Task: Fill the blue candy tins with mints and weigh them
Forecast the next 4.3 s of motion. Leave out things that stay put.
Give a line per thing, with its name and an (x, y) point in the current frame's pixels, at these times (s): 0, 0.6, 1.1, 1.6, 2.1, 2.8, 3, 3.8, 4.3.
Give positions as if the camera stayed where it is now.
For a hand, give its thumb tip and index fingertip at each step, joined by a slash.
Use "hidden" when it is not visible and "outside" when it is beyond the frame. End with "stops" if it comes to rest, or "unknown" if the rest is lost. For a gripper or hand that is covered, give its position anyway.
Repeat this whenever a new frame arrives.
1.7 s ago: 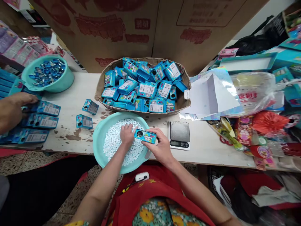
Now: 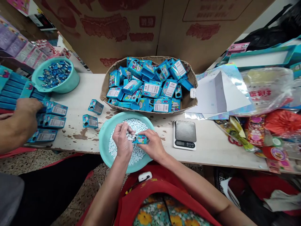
blue candy tin: (140, 139) (140, 140) (190, 132) (192, 129) stops
blue candy tin: (186, 83) (186, 83) (186, 83) (186, 83) (188, 75) (160, 133) (150, 135) (142, 142) (141, 138)
left hand: (126, 123)/(128, 126) (129, 121)/(128, 125) (147, 129)/(156, 128) (152, 125)/(154, 128) (138, 127)/(136, 122) (140, 131)/(138, 133) (130, 129)/(130, 130) (133, 126)/(132, 128) (128, 124)/(129, 126)
right hand: (139, 143)/(137, 135) (140, 144)/(139, 136) (187, 135)/(192, 129) (202, 112)/(210, 106) (194, 79)/(193, 72) (158, 138)/(159, 130) (150, 140)/(152, 132) (141, 145)/(145, 132) (139, 143)/(140, 135)

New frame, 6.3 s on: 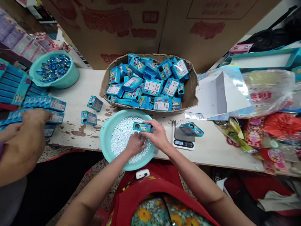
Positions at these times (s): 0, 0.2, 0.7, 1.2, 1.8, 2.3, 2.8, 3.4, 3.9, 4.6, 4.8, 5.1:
blue candy tin: (142, 127) (142, 130) (138, 135) (139, 136) (138, 137) (150, 140) (174, 140) (157, 137) (197, 150) (222, 156) (221, 156) (218, 156)
left hand: (144, 141)/(143, 138) (131, 132)/(130, 134) (123, 121)/(124, 123) (125, 118)/(128, 125) (130, 119)/(133, 128) (134, 122)/(134, 126) unknown
right hand: (143, 132)/(144, 124) (141, 134)/(142, 127) (136, 138)/(136, 131) (138, 139)/(138, 131) (140, 139)/(140, 131) (150, 146)/(153, 135) (174, 146)/(178, 137) (156, 142)/(158, 132) (198, 153)/(203, 146) (226, 157)/(228, 154) (224, 157)/(226, 154) (222, 157)/(225, 154)

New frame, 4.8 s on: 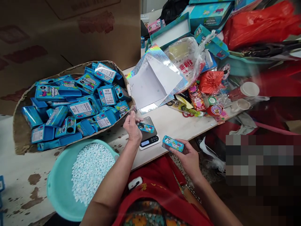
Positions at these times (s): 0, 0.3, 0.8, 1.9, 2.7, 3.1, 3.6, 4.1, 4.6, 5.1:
blue candy tin: (146, 127) (146, 127) (146, 127) (148, 128) (70, 163) (44, 176) (17, 190) (17, 190) (17, 190) hidden
blue candy tin: (173, 144) (172, 144) (174, 145) (174, 143) (144, 130) (143, 129) (143, 129) (108, 161) (95, 172) (115, 152)
left hand: (133, 112)/(136, 122) (132, 112)/(135, 120) (121, 134)/(120, 133) (146, 126)/(146, 126) (73, 170)/(65, 162) unknown
right hand: (172, 148)/(175, 141) (171, 148)/(175, 141) (172, 149)/(176, 141) (173, 146)/(176, 140) (141, 136)/(146, 127) (158, 136)/(160, 129) (151, 136)/(156, 128) (100, 174)/(101, 161) (93, 181)/(88, 171) (108, 161)/(108, 150)

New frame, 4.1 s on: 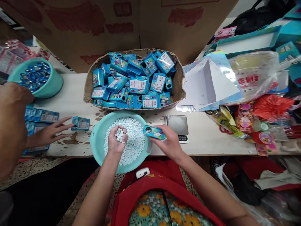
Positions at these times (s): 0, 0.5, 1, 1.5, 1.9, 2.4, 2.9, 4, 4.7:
blue candy tin: (154, 132) (135, 137) (162, 127) (184, 121) (185, 122) (185, 122) (185, 122) (77, 120) (74, 121)
blue candy tin: (150, 101) (150, 101) (150, 101) (155, 98) (150, 130) (181, 157) (197, 158) (197, 140) (147, 139)
left hand: (119, 125)/(123, 130) (112, 118)/(118, 129) (124, 115)/(123, 113) (156, 103)/(158, 93) (156, 130)/(152, 114) (166, 129)/(168, 127) (183, 125)/(185, 114) (79, 122)/(70, 120) (129, 133)/(124, 133)
right hand: (150, 138)/(153, 128) (135, 142)/(135, 133) (159, 131)/(162, 122) (181, 122)/(185, 116) (190, 134)/(176, 137) (189, 145)/(184, 146) (207, 152)/(204, 151) (206, 128)/(190, 122) (152, 125)/(146, 125)

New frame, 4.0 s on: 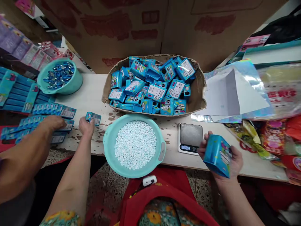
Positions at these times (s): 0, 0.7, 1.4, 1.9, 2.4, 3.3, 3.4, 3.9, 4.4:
blue candy tin: (218, 156) (162, 147) (144, 147) (145, 147) (143, 147) (155, 150) (156, 148) (146, 142) (142, 146)
left hand: (94, 119)/(87, 117) (141, 136)/(136, 136) (130, 134)/(131, 135) (132, 129)/(131, 132) (131, 130)/(132, 133) (135, 124)/(136, 124) (146, 127)/(144, 125) (133, 135)/(132, 139) (124, 130)/(126, 132)
right hand: (232, 145)/(211, 134) (172, 134)/(163, 132) (140, 151)/(141, 143) (141, 150)/(143, 141) (140, 150)/(141, 141) (150, 153)/(153, 143) (154, 153)/(156, 142) (144, 146)/(145, 137) (141, 148)/(139, 141)

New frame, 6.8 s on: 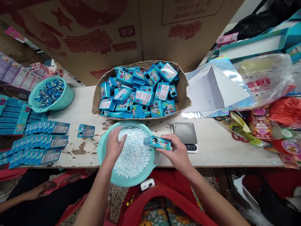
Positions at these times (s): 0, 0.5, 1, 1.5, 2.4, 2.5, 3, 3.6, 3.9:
blue candy tin: (159, 143) (192, 131) (190, 134) stops
blue candy tin: (117, 115) (125, 112) (132, 140) (147, 142) (136, 150) (134, 152) (135, 150) stops
left hand: (126, 133)/(124, 125) (123, 117)/(120, 108) (129, 136)/(133, 137) (125, 145)/(121, 143) (120, 143)/(120, 143) (116, 141)/(117, 142) (118, 137)/(119, 139) (122, 138)/(123, 140) (122, 138)/(124, 141)
right hand: (159, 147)/(161, 138) (192, 132)/(197, 128) (159, 141)/(159, 133) (146, 147)/(151, 138) (133, 154)/(133, 147) (130, 155)/(131, 148) (131, 156)/(132, 147) (133, 156)/(134, 147) (133, 157)/(134, 147)

